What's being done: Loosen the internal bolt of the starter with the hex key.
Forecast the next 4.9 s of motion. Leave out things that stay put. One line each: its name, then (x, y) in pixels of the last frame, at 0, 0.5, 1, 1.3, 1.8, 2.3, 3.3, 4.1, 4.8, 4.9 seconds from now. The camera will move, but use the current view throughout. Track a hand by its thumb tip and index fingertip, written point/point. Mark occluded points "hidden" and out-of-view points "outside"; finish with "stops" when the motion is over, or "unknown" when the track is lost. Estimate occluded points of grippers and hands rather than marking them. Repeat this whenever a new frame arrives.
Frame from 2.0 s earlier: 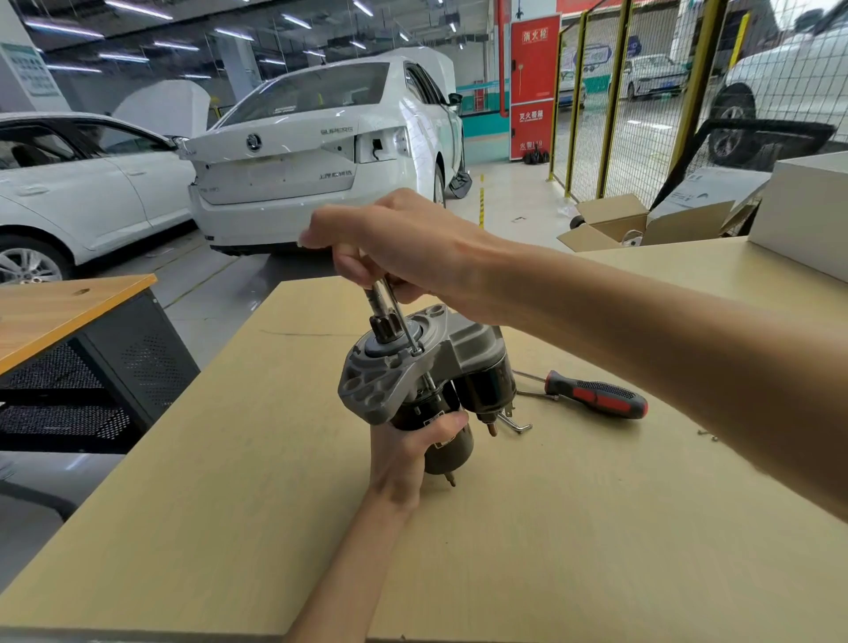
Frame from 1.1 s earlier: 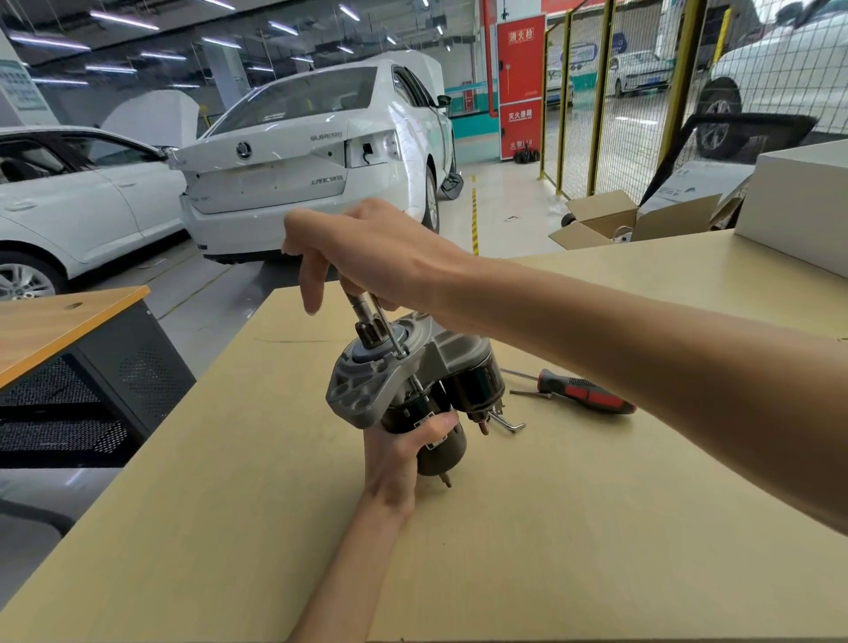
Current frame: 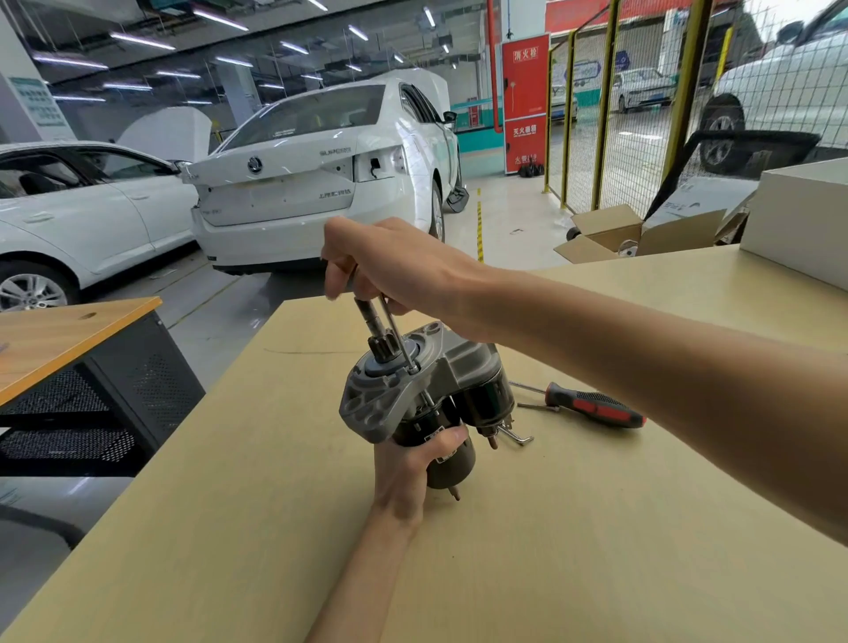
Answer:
long silver L-shaped hex key: (388, 314) (403, 350) (377, 314) (373, 303) (379, 309) (377, 313) (384, 299) (394, 315) (402, 316) (402, 316)
right hand: (324, 239)/(330, 302) (301, 231)/(298, 293) (323, 234)/(312, 293) (338, 223)/(336, 273) (336, 225)/(321, 268) (338, 236)/(330, 267) (358, 214)/(350, 256) (341, 227)/(332, 289) (316, 228)/(316, 292) (323, 247)/(332, 300)

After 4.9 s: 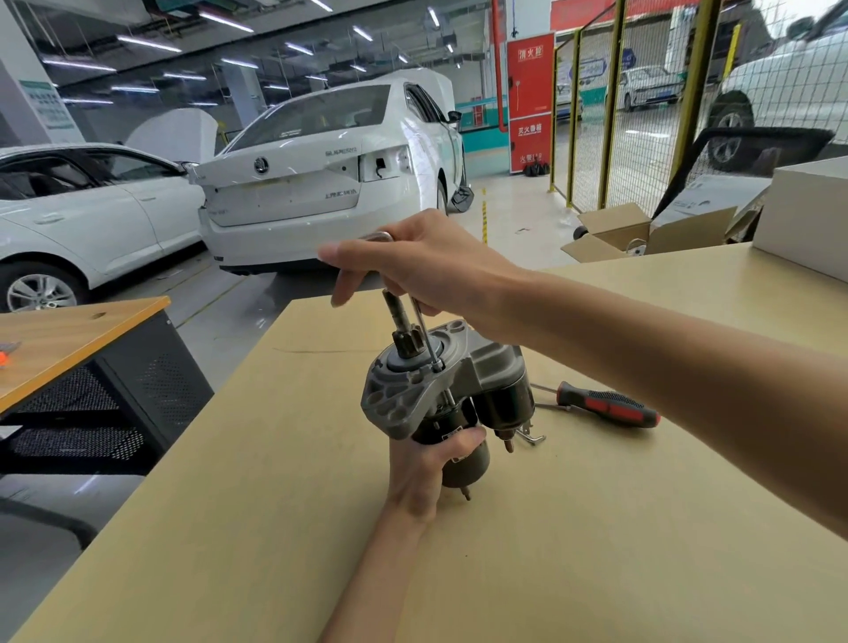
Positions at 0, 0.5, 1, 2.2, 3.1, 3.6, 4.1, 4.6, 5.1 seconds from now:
long silver L-shaped hex key: (417, 313) (415, 316) (417, 335) (431, 321) (426, 325) (428, 315) (430, 313) (476, 301) (418, 282)
left hand: (485, 436)/(468, 390) (486, 437)/(467, 391) (485, 441)/(466, 395) (481, 435)/(451, 395) (475, 431)/(453, 394) (476, 434)/(451, 396) (477, 433)/(449, 392) (473, 427)/(451, 391) (477, 432)/(456, 395)
right hand: (339, 244)/(347, 297) (362, 228)/(353, 292) (365, 206)/(359, 285) (411, 354)/(411, 352) (397, 365)/(413, 349) (398, 361)/(413, 355) (402, 362)/(417, 356) (393, 222)/(428, 267) (379, 175)/(406, 202)

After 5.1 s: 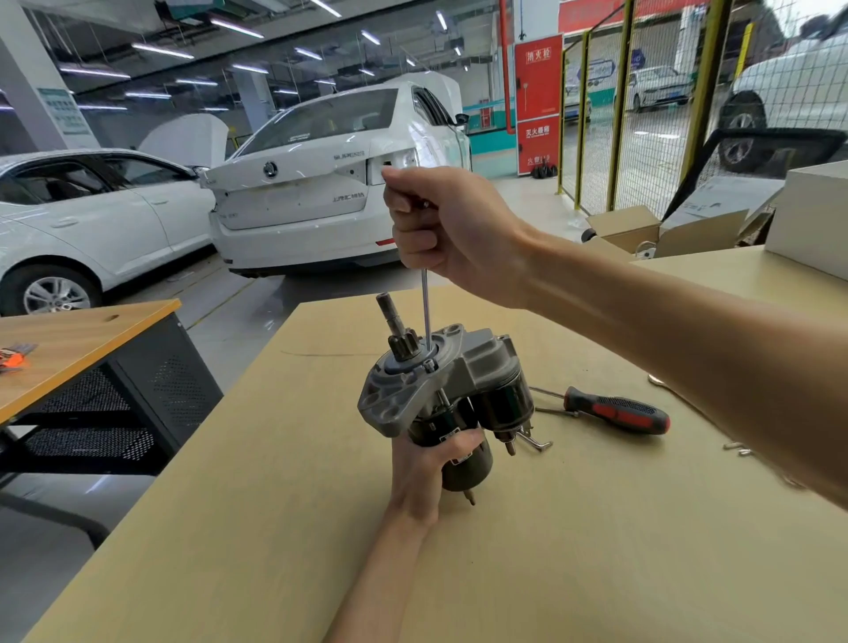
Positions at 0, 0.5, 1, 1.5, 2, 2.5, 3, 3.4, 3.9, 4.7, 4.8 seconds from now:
long silver L-shaped hex key: (425, 288) (419, 308) (422, 313) (442, 331) (442, 334) (451, 325) (436, 304) (421, 298) (429, 326) stops
left hand: (484, 438)/(463, 399) (484, 439)/(465, 397) (487, 441)/(469, 399) (493, 446)/(482, 404) (489, 442)/(473, 399) (495, 449)/(478, 399) (491, 444)/(469, 403) (488, 448)/(465, 401) (484, 435)/(474, 405) stops
right hand: (387, 182)/(413, 209) (371, 213)/(393, 242) (390, 193)/(390, 236) (401, 226)/(440, 247) (386, 220)/(441, 258) (383, 227)/(395, 263) (402, 217)/(360, 255) (401, 205)/(390, 239) (373, 201)/(348, 245) (384, 217)/(400, 268) (392, 210)/(380, 273)

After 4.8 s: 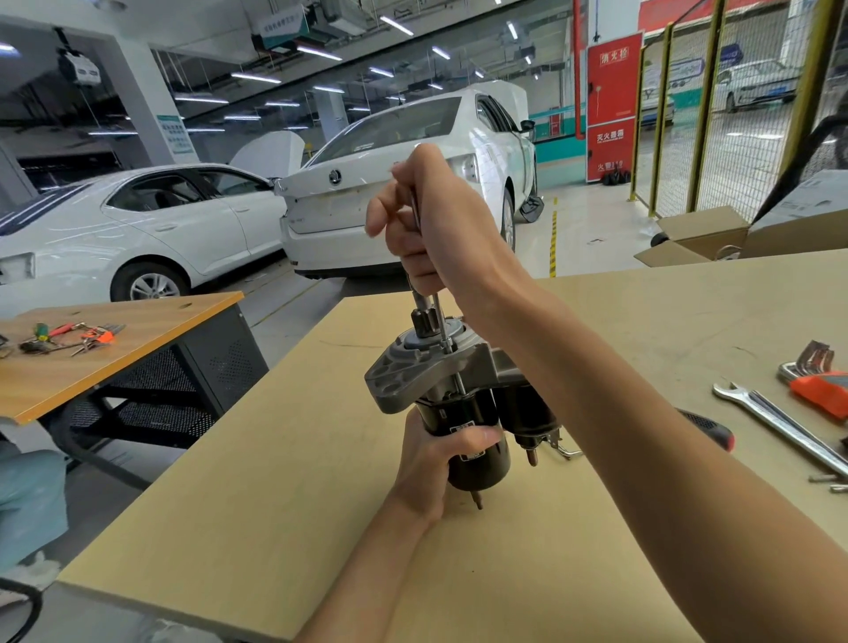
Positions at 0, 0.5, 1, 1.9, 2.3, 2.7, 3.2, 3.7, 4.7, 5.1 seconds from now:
long silver L-shaped hex key: (436, 298) (429, 289) (434, 292) (436, 304) (439, 300) (437, 300) (423, 311) (428, 314) (447, 288) (441, 300)
right hand: (395, 172)/(375, 236) (412, 177)/(362, 214) (407, 171)/(382, 204) (388, 191)/(356, 212) (393, 177)/(384, 217) (393, 175)/(420, 222) (378, 187)/(390, 227) (375, 182)/(387, 230) (374, 155)/(410, 209) (407, 171)/(357, 228)

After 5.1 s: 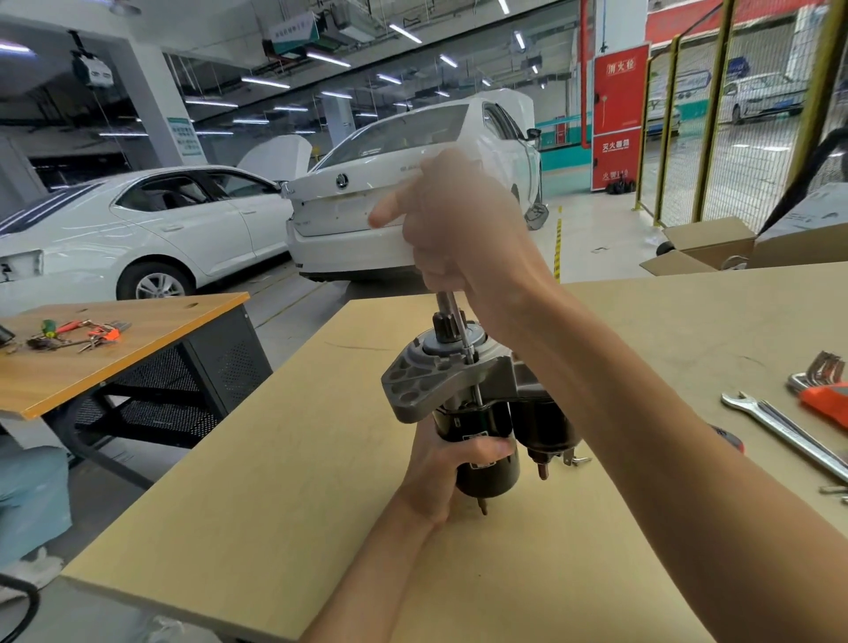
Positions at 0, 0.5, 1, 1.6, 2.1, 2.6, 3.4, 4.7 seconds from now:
long silver L-shaped hex key: (454, 302) (456, 308) (456, 302) (460, 304) (469, 332) (455, 302) (457, 326) (469, 296)
right hand: (424, 175)/(374, 229) (418, 171)/(425, 204) (394, 182)/(367, 211) (412, 173)/(391, 225) (380, 185)/(422, 235) (434, 169)/(397, 204) (411, 174)/(383, 227) (430, 186)/(466, 207)

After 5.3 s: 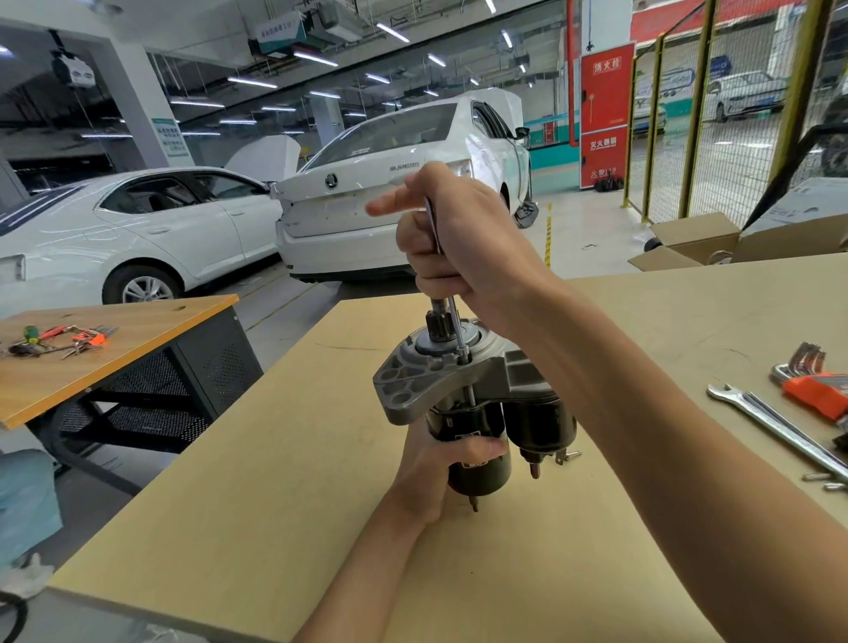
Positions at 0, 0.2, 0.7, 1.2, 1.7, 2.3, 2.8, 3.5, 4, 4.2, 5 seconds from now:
long silver L-shaped hex key: (449, 298) (448, 279) (450, 290) (440, 279) (446, 295) (456, 298) (445, 269) (441, 278) (445, 297) (447, 296) (447, 304)
right hand: (412, 191)/(373, 215) (401, 188)/(360, 231) (381, 174)/(387, 211) (406, 177)/(382, 245) (415, 189)/(397, 208) (387, 177)/(389, 242) (411, 182)/(360, 230) (410, 173)/(422, 223) (418, 173)/(392, 208) (411, 172)/(388, 203) (408, 180)/(461, 224)

